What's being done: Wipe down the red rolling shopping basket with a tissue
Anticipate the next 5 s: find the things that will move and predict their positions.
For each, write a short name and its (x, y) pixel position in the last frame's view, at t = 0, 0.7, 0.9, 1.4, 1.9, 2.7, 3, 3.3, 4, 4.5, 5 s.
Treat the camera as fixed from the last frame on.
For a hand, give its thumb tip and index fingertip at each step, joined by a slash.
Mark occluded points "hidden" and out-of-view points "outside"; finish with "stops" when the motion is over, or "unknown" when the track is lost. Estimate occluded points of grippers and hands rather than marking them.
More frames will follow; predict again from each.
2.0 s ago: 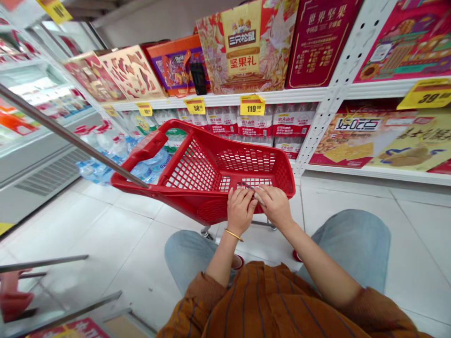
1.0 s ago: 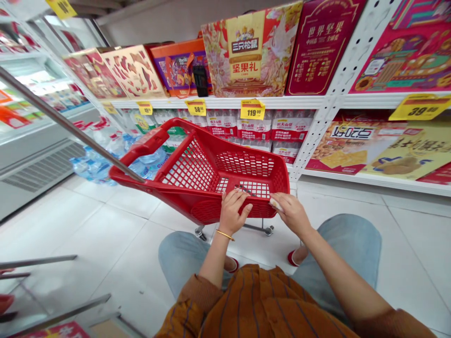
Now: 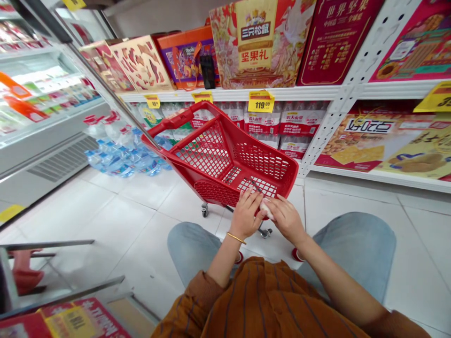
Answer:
red shopping cart: (227, 163) (228, 163) (229, 163) (230, 161) (229, 163) (237, 158) stops
white tissue: (266, 208) (280, 205) (276, 210) (276, 204) (279, 204) (259, 211) (259, 210) (269, 202) (261, 205) (273, 201) (270, 202)
left hand: (267, 210)/(265, 197) (264, 208)/(265, 199) (267, 209)/(267, 196) (270, 210)/(271, 201) (265, 213)/(268, 204) (258, 216)/(257, 198) (255, 211)/(257, 199) (255, 209)/(258, 200) (253, 211)/(257, 202) (253, 209)/(258, 201) (249, 211)/(253, 205)
right hand: (269, 214)/(263, 201) (284, 209)/(275, 202) (275, 215)/(271, 201) (280, 207)/(271, 202) (279, 207)/(272, 200) (260, 217)/(255, 207) (263, 211)/(255, 207) (272, 205)/(265, 199) (264, 209)/(255, 204) (271, 205)/(266, 197) (269, 206)/(266, 199)

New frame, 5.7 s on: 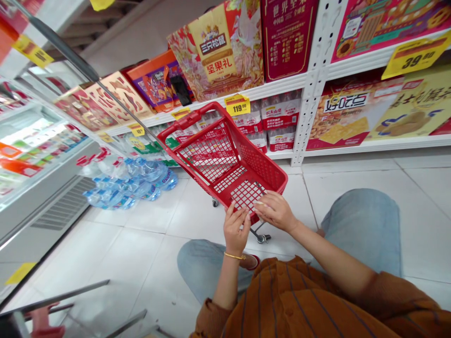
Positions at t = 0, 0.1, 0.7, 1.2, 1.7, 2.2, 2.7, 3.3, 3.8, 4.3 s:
red shopping cart: (225, 165) (225, 166) (225, 163) (230, 160) (236, 158) (236, 158) (236, 160) (233, 160) (237, 156) (240, 152)
white tissue: (259, 208) (262, 204) (270, 201) (265, 208) (272, 206) (277, 206) (283, 205) (276, 200) (281, 197) (290, 186)
left hand: (247, 216)/(250, 211) (247, 217)/(250, 212) (236, 217)/(240, 216) (253, 214)/(252, 200) (264, 211)/(264, 202) (265, 210)/(266, 202) (266, 209)/(267, 202) (267, 204)/(267, 197) (272, 199)/(270, 193) (276, 196)/(275, 188)
right hand: (258, 211)/(255, 208) (261, 209)/(259, 205) (268, 201)/(264, 197) (265, 211)/(259, 201) (275, 212)/(265, 206) (281, 209)/(271, 203) (283, 195)/(275, 188) (280, 191)/(271, 183) (287, 198)/(285, 186) (287, 190)/(294, 177)

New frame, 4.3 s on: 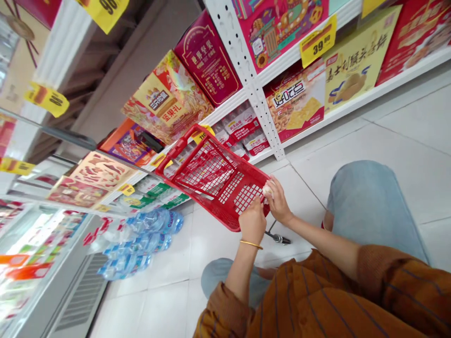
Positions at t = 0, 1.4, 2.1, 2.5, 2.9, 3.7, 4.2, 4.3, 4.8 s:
red shopping cart: (214, 178) (229, 178) (226, 179) (226, 179) (224, 180) (225, 181) (222, 184) stops
white tissue: (267, 191) hidden (252, 194) (254, 199) (256, 194) (247, 202) (255, 196) (256, 190) (252, 199)
left hand: (261, 205)/(258, 196) (259, 223)/(262, 192) (249, 230)/(249, 197) (250, 224)/(250, 192) (239, 230)/(243, 198) (250, 222)/(247, 191) (242, 233)/(250, 203) stops
right hand: (267, 195)/(267, 181) (261, 207)/(262, 196) (246, 209)/(250, 199) (252, 210)/(255, 199) (252, 201)/(257, 187) (238, 213)/(243, 199) (252, 207)/(254, 194) (253, 198)/(256, 185) (245, 209)/(249, 197)

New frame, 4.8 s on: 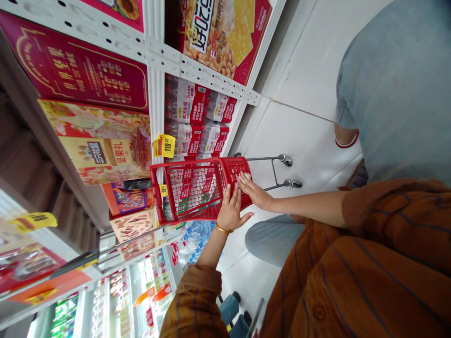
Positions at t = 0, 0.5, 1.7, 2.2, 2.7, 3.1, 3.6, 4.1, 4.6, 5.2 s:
red shopping cart: (203, 189) (203, 191) (202, 188) (201, 190) (202, 191) (202, 191) (202, 194) (200, 198) (198, 202) (196, 209)
white tissue: (244, 178) (247, 198) (249, 197) (245, 194) (251, 183) (241, 177) (231, 166) (239, 186) (225, 181) (228, 177)
left hand: (253, 214)/(241, 189) (252, 212)/(245, 191) (252, 207)/(248, 193) (254, 212)/(239, 186) (254, 213)/(240, 187) (254, 210)/(239, 185) (260, 218)/(241, 191) (262, 223)/(240, 196) (266, 222)/(244, 197) (258, 199)/(232, 196)
right hand: (245, 191)/(238, 181) (252, 208)/(242, 199) (256, 204)/(244, 196) (244, 206)/(233, 200) (255, 191)/(245, 183) (243, 184)/(237, 173) (233, 173)/(226, 160) (242, 201)/(231, 193) (233, 193)/(231, 194) (235, 189)/(232, 188)

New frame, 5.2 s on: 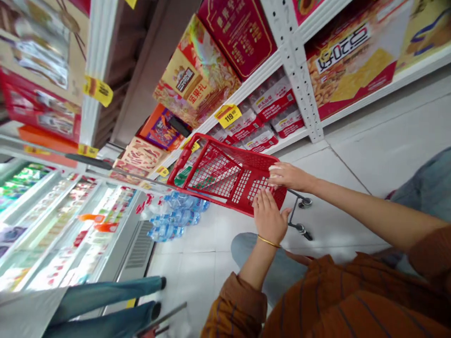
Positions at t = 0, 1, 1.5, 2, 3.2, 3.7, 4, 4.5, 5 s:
red shopping cart: (229, 176) (233, 176) (232, 176) (237, 173) (234, 166) (234, 168) (233, 168) (235, 167) (239, 166)
white tissue: (273, 171) (289, 190) (295, 174) (286, 198) (285, 189) (278, 205) (277, 208) (274, 189) (276, 201)
left hand: (290, 207)/(268, 187) (302, 222)/(280, 207) (302, 226)/(277, 207) (282, 231)/(271, 216) (278, 219)/(267, 207) (277, 226)/(274, 213) (273, 223)/(274, 212) (268, 218)/(272, 213) (266, 218)/(272, 217)
right hand: (272, 184)/(268, 183) (294, 201)/(279, 202) (299, 188)/(286, 187) (287, 212)/(277, 210) (288, 203)/(279, 202) (282, 217)/(273, 214) (284, 214)/(275, 214) (282, 195)/(270, 197) (283, 213)/(270, 215)

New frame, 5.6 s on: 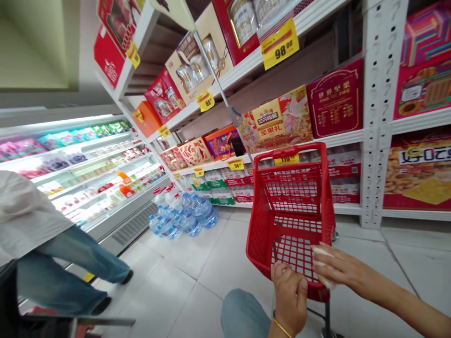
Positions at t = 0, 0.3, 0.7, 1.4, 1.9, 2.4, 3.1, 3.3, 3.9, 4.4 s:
white tissue: (322, 266) (322, 256) (315, 260) (306, 265) (305, 265) (310, 239) (300, 266) (301, 261) (307, 242) (300, 258)
left hand: (302, 282)/(310, 288) (299, 282)/(308, 289) (292, 281)/(296, 287) (291, 289)/(300, 276) (294, 284)/(301, 287) (293, 282)/(297, 287) (289, 282)/(295, 283) (288, 281)/(293, 288) (287, 279)/(291, 288) (295, 281)/(298, 268)
right hand: (329, 274)/(313, 268) (326, 264)/(311, 259) (318, 269)/(307, 263) (310, 282)/(297, 268) (307, 278)/(299, 271) (313, 248)/(303, 244) (302, 276)/(291, 270) (303, 269)/(293, 264) (307, 251)/(296, 246) (304, 271)/(288, 261)

